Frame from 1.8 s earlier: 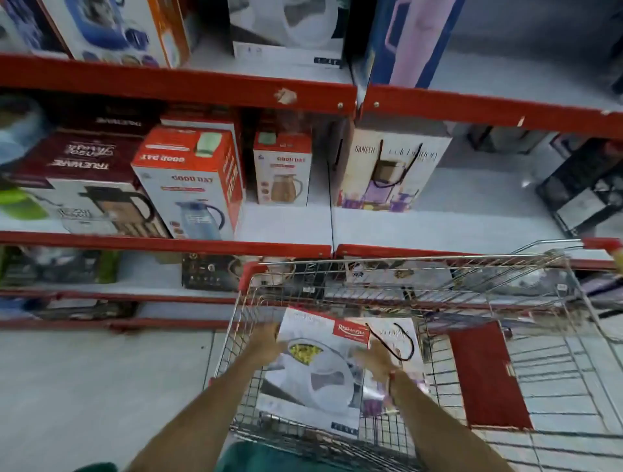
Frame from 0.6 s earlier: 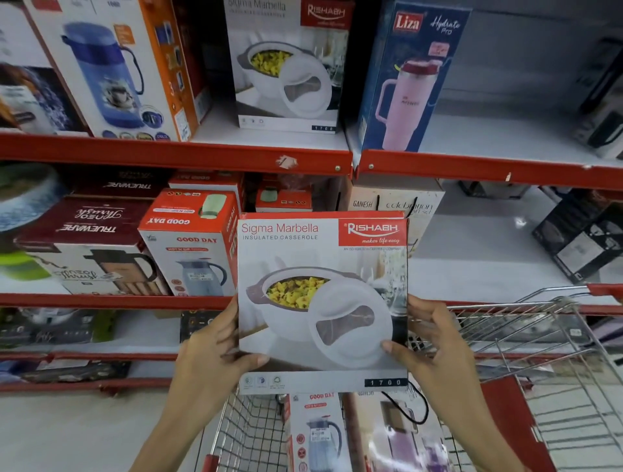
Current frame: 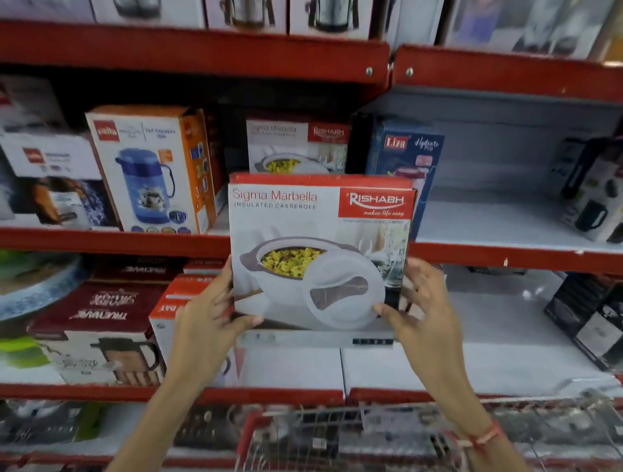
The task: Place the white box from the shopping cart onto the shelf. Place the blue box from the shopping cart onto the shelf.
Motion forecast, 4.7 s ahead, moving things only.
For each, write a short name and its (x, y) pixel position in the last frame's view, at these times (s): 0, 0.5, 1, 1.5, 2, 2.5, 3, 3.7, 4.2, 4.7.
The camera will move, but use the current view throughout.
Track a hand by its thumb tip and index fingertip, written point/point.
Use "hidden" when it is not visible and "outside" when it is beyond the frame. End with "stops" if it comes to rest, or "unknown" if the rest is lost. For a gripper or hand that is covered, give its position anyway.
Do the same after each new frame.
white Rishabh casserole box: (319, 259) (297, 171) (293, 186) (292, 204) stops
small Good Day blue jug box: outside outside outside outside outside outside outside (323, 468) (288, 336) (292, 336)
left hand: (259, 325)/(247, 260) (252, 213)/(229, 162) (253, 225)/(230, 179) (266, 268)/(261, 249) outside outside outside outside/(268, 454) (263, 373)/(252, 357) (267, 369)/(257, 353)
right hand: (374, 307)/(399, 261) (333, 203)/(356, 170) (334, 215)/(349, 186) (341, 276)/(338, 267) outside outside outside outside/(378, 436) (313, 365)/(325, 354) (312, 365)/(322, 360)

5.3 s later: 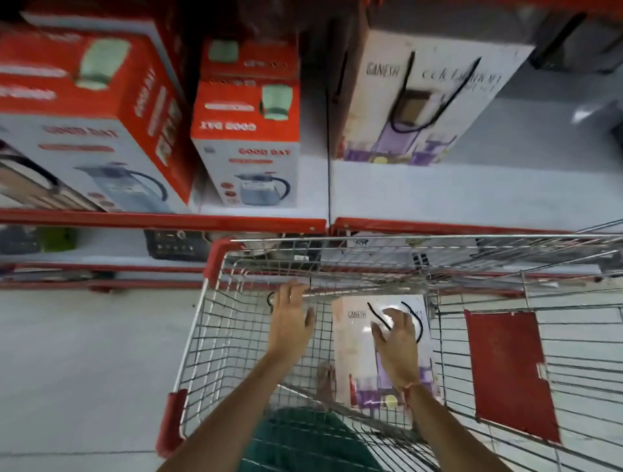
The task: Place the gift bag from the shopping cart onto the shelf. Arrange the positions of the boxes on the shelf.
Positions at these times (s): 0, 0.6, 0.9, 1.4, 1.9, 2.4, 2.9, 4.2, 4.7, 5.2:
small Good Day blue jug box: (249, 146) (249, 146) (249, 146) (249, 146) (249, 146) (249, 146) (249, 146) (243, 157) stops
Ganesh gift bag with black handles: (383, 350) (394, 333) (397, 333) outside hidden (489, 162) (453, 128) (444, 134) stops
left hand: (311, 308)/(308, 284) (375, 358)/(352, 347) (374, 348)/(343, 345) (366, 419)/(327, 366) outside/(341, 415) (376, 220)/(355, 204) (376, 176)/(357, 162) (216, 224)/(173, 155) (226, 230)/(185, 156) (223, 229)/(193, 170)
right hand: (374, 325)/(385, 315) (398, 337)/(417, 348) (397, 345)/(411, 350) (461, 399)/(476, 349) outside/(506, 369) (471, 222)/(520, 187) (455, 179)/(492, 147) (252, 206)/(279, 124) (260, 214)/(286, 134) (280, 241)/(295, 166)

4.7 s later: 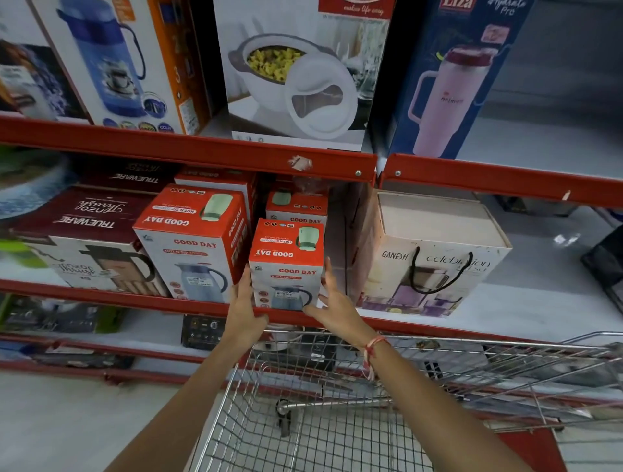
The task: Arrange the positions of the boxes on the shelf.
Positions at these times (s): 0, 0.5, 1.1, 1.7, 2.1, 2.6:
left hand: (268, 318)/(251, 263) (265, 318)/(252, 272) (346, 329)/(345, 297) (368, 318)/(365, 266) (368, 305)/(358, 259) (256, 118)/(202, 69)
right hand: (299, 306)/(322, 254) (311, 329)/(326, 274) (424, 315)/(457, 303) (439, 318)/(482, 285) (446, 295)/(496, 272) (335, 143)/(387, 82)

